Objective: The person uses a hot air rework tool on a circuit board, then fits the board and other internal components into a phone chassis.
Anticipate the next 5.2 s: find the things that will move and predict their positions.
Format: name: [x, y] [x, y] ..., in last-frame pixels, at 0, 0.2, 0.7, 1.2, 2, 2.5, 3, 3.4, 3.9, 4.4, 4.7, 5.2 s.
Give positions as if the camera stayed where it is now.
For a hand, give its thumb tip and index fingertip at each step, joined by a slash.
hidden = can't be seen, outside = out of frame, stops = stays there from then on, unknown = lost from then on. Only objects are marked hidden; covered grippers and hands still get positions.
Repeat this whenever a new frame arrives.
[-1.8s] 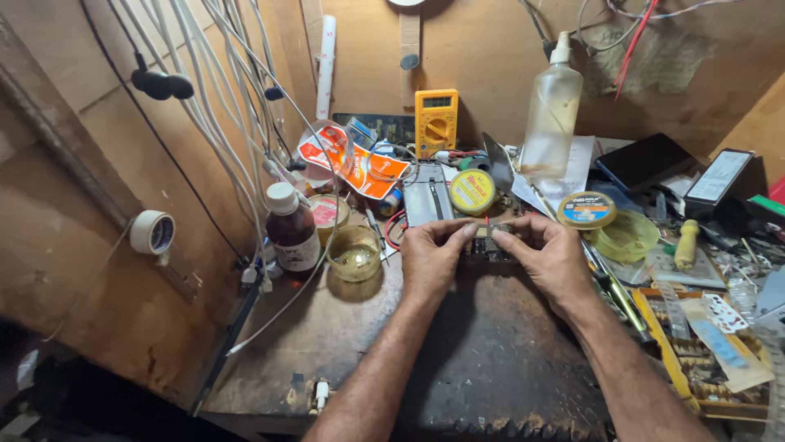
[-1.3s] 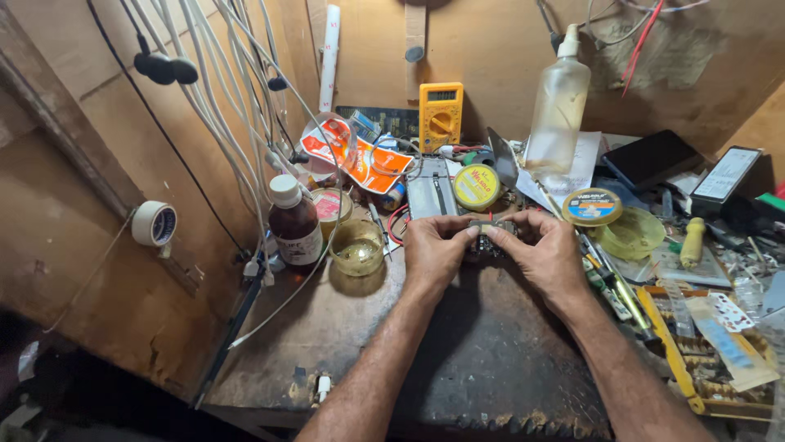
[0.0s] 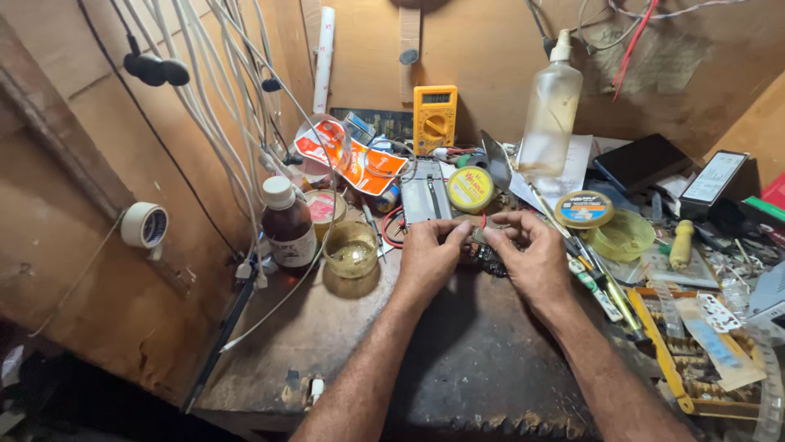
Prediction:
small phone circuit board: [485, 247] [488, 245] [490, 234] [489, 239] [486, 240] [490, 238] [494, 237] [492, 243] [497, 242] [481, 226] stops
left hand: [469, 225]/[469, 226] [476, 232]/[474, 231] [468, 221]/[468, 224] [476, 227]/[477, 228] [471, 227]/[474, 227] [473, 230]/[474, 230] [481, 241]/[477, 231] [478, 236]/[479, 235] [479, 235]/[479, 235] [469, 231]/[462, 211] [465, 225]/[454, 210] [467, 228]/[456, 220]
right hand: [489, 233]/[494, 218] [491, 229]/[494, 214] [502, 228]/[500, 235] [502, 227]/[499, 237] [496, 233]/[497, 232] [500, 227]/[495, 227] [513, 222]/[505, 227] [501, 229]/[496, 231] [510, 222]/[502, 229] [517, 215]/[502, 224] [512, 221]/[499, 238] [501, 232]/[495, 241]

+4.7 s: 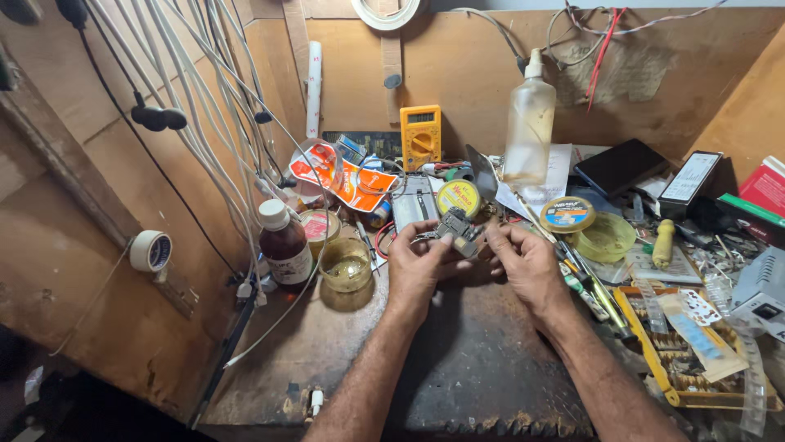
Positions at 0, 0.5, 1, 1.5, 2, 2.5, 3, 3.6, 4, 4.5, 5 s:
small phone circuit board: [461, 232] [463, 233] [461, 232] [477, 249] [473, 255] [476, 253] [516, 229] [505, 237] [500, 233] [495, 236] [484, 223]
open grey phone chassis: [415, 206] [415, 206] [415, 206] [415, 206] [417, 208] [410, 204] [447, 297] [428, 280] stops
looped grey cable: hidden hidden hidden hidden hidden [406, 166] [406, 166] [452, 248] [418, 207] [375, 154] [375, 154]
left hand: [448, 238]/[439, 224] [450, 240]/[441, 233] [450, 241]/[439, 236] [413, 230]/[404, 226] [406, 222]/[378, 204] [382, 212]/[383, 206] [411, 293]/[410, 275] [443, 281]/[436, 266] [438, 232]/[437, 228] [439, 202]/[444, 161] [472, 232]/[468, 230]
right hand: [492, 232]/[482, 248] [483, 243]/[478, 252] [484, 244]/[481, 242] [491, 238]/[489, 224] [486, 241]/[484, 235] [490, 238]/[488, 232] [539, 220]/[537, 210] [525, 229]/[519, 219] [519, 228]/[514, 219] [515, 226]/[510, 218] [530, 211]/[507, 216]

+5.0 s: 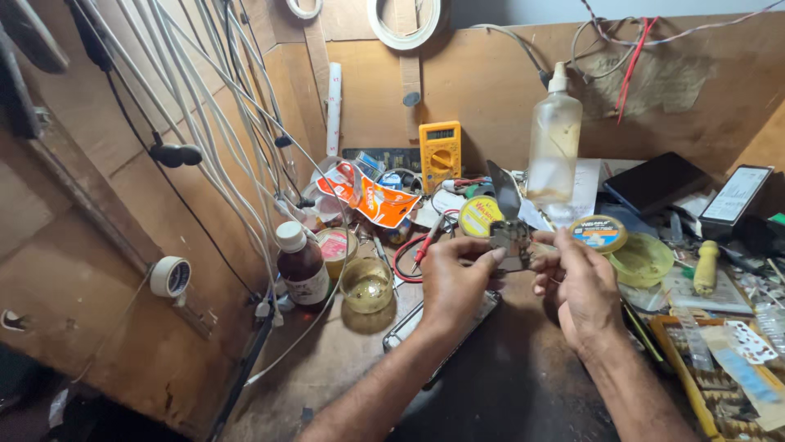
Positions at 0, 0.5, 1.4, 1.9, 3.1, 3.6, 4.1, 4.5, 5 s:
small phone circuit board: [510, 244] [497, 255] [483, 277] [480, 282] stops
open grey phone chassis: [444, 331] [444, 331] [441, 307] [440, 311] stops
left hand: [497, 254]/[493, 251] [467, 264]/[461, 254] [481, 327]/[431, 264] stops
right hand: [560, 233]/[535, 237] [521, 259]/[517, 249] [509, 275]/[508, 266] [505, 276]/[505, 268] stops

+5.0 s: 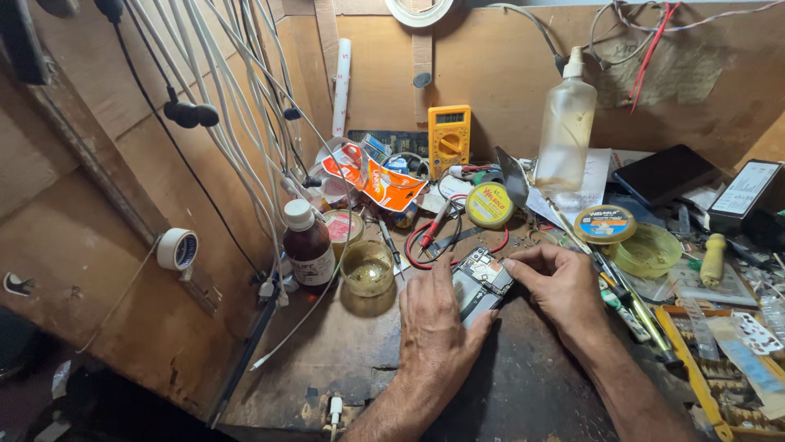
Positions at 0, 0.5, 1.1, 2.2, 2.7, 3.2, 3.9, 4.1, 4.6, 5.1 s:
small phone circuit board: [487, 270] [487, 271] [486, 272] [484, 272] [485, 272] [491, 272] [495, 280] [498, 278] [495, 236] [484, 231]
open grey phone chassis: [467, 297] [467, 299] [467, 299] [465, 299] [466, 300] [470, 301] [487, 315] [490, 317] [483, 279] [485, 281]
left hand: [489, 316]/[446, 251] [490, 317]/[446, 251] [491, 318]/[446, 252] [490, 319]/[445, 253] [490, 318]/[447, 253] [490, 323]/[439, 258] [504, 327]/[448, 282] [511, 335]/[458, 297] [478, 266]/[473, 227] [470, 236]/[477, 222]
right hand: [509, 264]/[510, 262] [506, 267]/[509, 260] [507, 263]/[511, 263] [504, 266]/[515, 266] [508, 263]/[511, 265] [516, 256]/[517, 262] [519, 255]/[522, 260] [519, 257]/[522, 262] [536, 233]/[533, 227] [500, 229]/[495, 226]

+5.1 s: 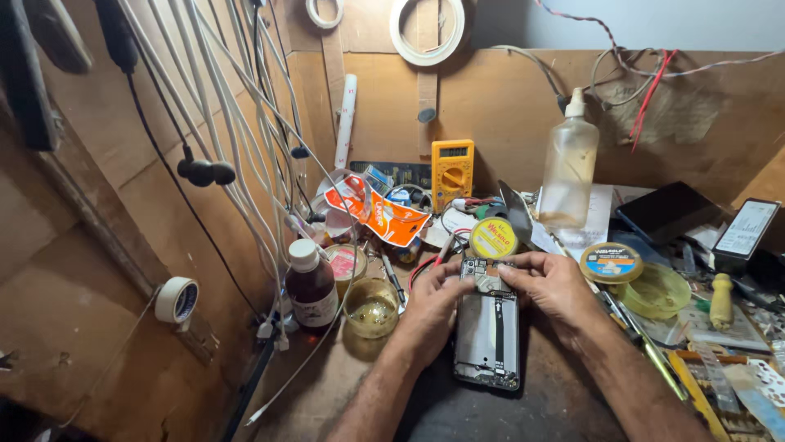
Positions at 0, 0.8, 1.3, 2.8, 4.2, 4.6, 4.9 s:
small phone circuit board: [488, 276] [485, 288] [490, 290] [487, 295] [493, 281] [493, 282] [497, 272]
open grey phone chassis: [488, 324] [484, 335] [486, 336] [484, 342] [489, 326] stops
left hand: [473, 278]/[479, 263] [468, 278]/[471, 270] [477, 289]/[476, 272] [478, 297]/[477, 272] [482, 311]/[483, 267] stops
right hand: [502, 270]/[496, 266] [502, 281]/[495, 278] [518, 270]/[506, 276] [503, 284]/[498, 283] [522, 264]/[519, 260] [516, 271]/[509, 263] [525, 261]/[518, 255]

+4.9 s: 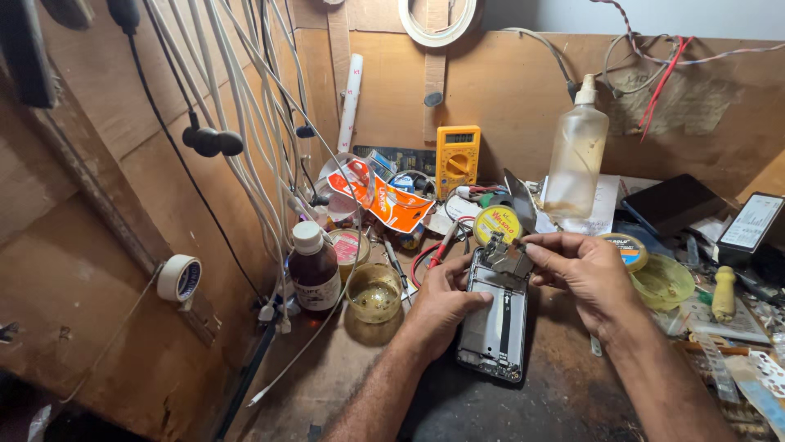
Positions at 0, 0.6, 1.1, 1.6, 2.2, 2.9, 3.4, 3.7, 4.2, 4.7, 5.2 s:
small phone circuit board: [505, 259] [567, 245] [556, 260] [573, 254] hidden hidden hidden hidden hidden hidden hidden
open grey phone chassis: [494, 314] [493, 312] [492, 312] [489, 292] [498, 290] [477, 284] [500, 279] [503, 281] [506, 280] [509, 281] [513, 285]
left hand: [489, 298]/[493, 257] [485, 297]/[485, 254] [485, 265]/[486, 264] [462, 253]/[442, 234] [464, 274]/[444, 238] [461, 276]/[443, 243] [472, 292]/[466, 242] [473, 298]/[465, 254] stops
right hand: [533, 249]/[525, 243] [579, 237]/[561, 228] [561, 260]/[553, 229] [586, 242]/[586, 236] [550, 243]/[550, 249] [476, 265]/[492, 264] [501, 262]/[513, 261] [507, 265]/[522, 267] [517, 265]/[529, 267] [524, 266]/[535, 269] [515, 248]/[520, 244]

